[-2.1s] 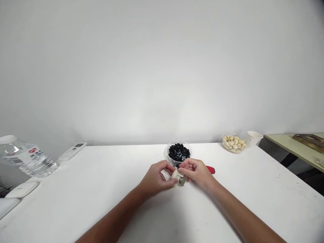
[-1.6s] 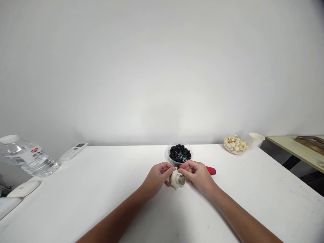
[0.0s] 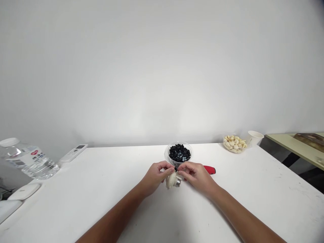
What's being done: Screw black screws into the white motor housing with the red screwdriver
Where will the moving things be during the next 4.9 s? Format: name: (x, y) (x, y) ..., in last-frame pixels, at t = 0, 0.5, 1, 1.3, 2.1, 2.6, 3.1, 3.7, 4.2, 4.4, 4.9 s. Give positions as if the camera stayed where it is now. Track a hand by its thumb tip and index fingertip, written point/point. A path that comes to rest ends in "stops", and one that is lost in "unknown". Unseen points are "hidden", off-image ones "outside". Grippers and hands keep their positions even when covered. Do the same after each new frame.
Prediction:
white motor housing: (173, 180) (171, 185) (171, 184) (171, 184) (173, 183) (170, 177) (170, 175) stops
red screwdriver: (208, 169) (208, 169) (208, 169) (208, 169) (201, 169) (197, 168) (206, 166) (216, 148) (217, 148) (214, 149) (206, 164)
black screw: (176, 169) (175, 173) (175, 172) (174, 172) (174, 170) (170, 165) (170, 163) stops
left hand: (174, 169)/(173, 174) (174, 170)/(172, 177) (175, 174)/(173, 177) (174, 173)/(173, 177) (174, 169)/(172, 175) (172, 165)/(168, 170) (170, 163)/(169, 168) stops
right hand: (179, 173)/(179, 175) (178, 175)/(173, 168) (178, 176)/(172, 169) (177, 176)/(172, 169) (185, 163)/(191, 171) (201, 174)/(199, 171) (213, 174)/(208, 168) (217, 151)/(216, 150) (217, 149)/(216, 150) (215, 150)/(214, 151) (207, 169)/(203, 162)

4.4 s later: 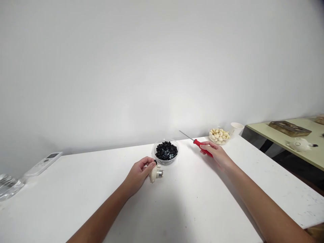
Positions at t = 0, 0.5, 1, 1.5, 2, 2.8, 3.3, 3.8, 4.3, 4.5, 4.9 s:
red screwdriver: (199, 144) (190, 160) (190, 162) (190, 161) (189, 162) (189, 162) (189, 162) (189, 161) (188, 163) (187, 164) (188, 159)
right hand: (201, 145)/(200, 146) (194, 164)/(190, 158) (193, 166)/(190, 160) (193, 165)/(190, 159) (198, 169)/(194, 160) (199, 170)/(196, 162) (199, 169)/(195, 161) (199, 168)/(195, 162) (193, 160)/(195, 167) (193, 165)/(193, 163) (198, 163)/(195, 159)

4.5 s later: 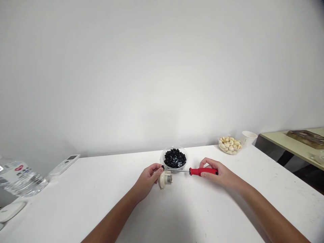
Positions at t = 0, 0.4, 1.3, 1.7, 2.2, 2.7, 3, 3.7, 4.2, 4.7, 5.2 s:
red screwdriver: (197, 171) (198, 167) (196, 166) stops
right hand: (203, 173)/(203, 171) (208, 172)/(205, 167) (206, 162)/(209, 169) (205, 162)/(214, 174) (205, 175)/(206, 171) (204, 163)/(206, 171) (205, 164)/(210, 172) (204, 168)/(205, 168) (203, 168)/(206, 170) (204, 169)/(206, 170) (203, 165)/(212, 174)

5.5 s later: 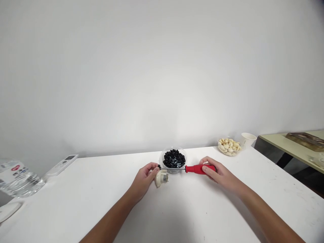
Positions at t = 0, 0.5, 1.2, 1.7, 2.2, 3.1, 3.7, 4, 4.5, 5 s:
white motor housing: (161, 178) (160, 181) (160, 178) (160, 182) (159, 181) (154, 175) (154, 175) (154, 177) (155, 180) (154, 177)
red screwdriver: (193, 169) (193, 171) (193, 172) (191, 174) (192, 177) (188, 169) (187, 171) (188, 171) (189, 175) (187, 173)
black screw: (159, 167) (158, 170) (159, 167) (157, 171) (155, 176) (152, 167) (153, 168) (153, 169) (154, 173) (153, 169)
left hand: (160, 168)/(159, 173) (159, 169)/(159, 173) (159, 168)/(159, 174) (158, 170)/(163, 177) (163, 189)/(163, 178) (158, 182)/(157, 176) (157, 185)/(158, 177) (157, 187)/(158, 180) (158, 187)/(159, 180) (156, 186)/(158, 178)
right hand: (203, 168)/(205, 172) (202, 168)/(209, 177) (204, 178)/(204, 174) (204, 180)/(201, 175) (198, 186)/(196, 176) (199, 170)/(196, 174) (196, 175)/(197, 171) (197, 175)/(194, 170) (197, 167)/(203, 182) (195, 178)/(196, 174)

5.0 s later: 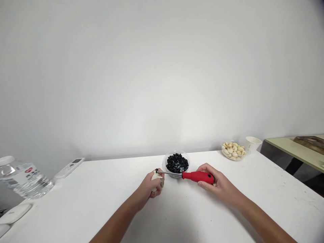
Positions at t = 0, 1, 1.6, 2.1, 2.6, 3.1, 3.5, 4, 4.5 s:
white motor housing: (157, 179) (160, 181) (160, 186) (160, 181) (158, 184) (159, 181) (161, 181) (162, 185) (163, 186)
red screwdriver: (190, 176) (194, 179) (196, 187) (194, 182) (194, 185) (196, 184) (195, 181) (199, 176) (198, 178)
black screw: (157, 171) (159, 174) (159, 178) (159, 173) (157, 176) (158, 173) (159, 171) (162, 173) (163, 174)
left hand: (160, 189)/(162, 180) (164, 192)/(165, 184) (163, 191)/(164, 185) (164, 190)/(165, 180) (162, 193)/(165, 184) (161, 187)/(165, 170) (166, 184)/(166, 175) (166, 182)/(167, 181) (167, 180)/(168, 183)
right hand: (199, 181)/(199, 177) (199, 185)/(203, 181) (197, 183)/(207, 188) (200, 190)/(199, 185) (195, 187)/(203, 187) (198, 180)/(204, 186) (200, 184)/(202, 182) (204, 183)/(200, 175) (205, 184)/(198, 177)

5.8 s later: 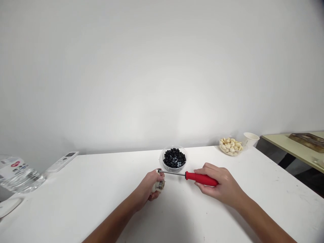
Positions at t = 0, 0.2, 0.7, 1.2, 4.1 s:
white motor housing: (158, 184) (158, 185) (159, 181) (158, 178) outside
red screwdriver: (194, 177) (194, 175) (193, 174) (194, 170) hidden
left hand: (164, 177)/(160, 180) (163, 179)/(162, 181) (162, 177)/(161, 180) (162, 168)/(162, 174) outside/(158, 226)
right hand: (199, 182)/(193, 175) (198, 183)/(195, 174) (193, 178)/(194, 177) (197, 171)/(196, 171) unknown

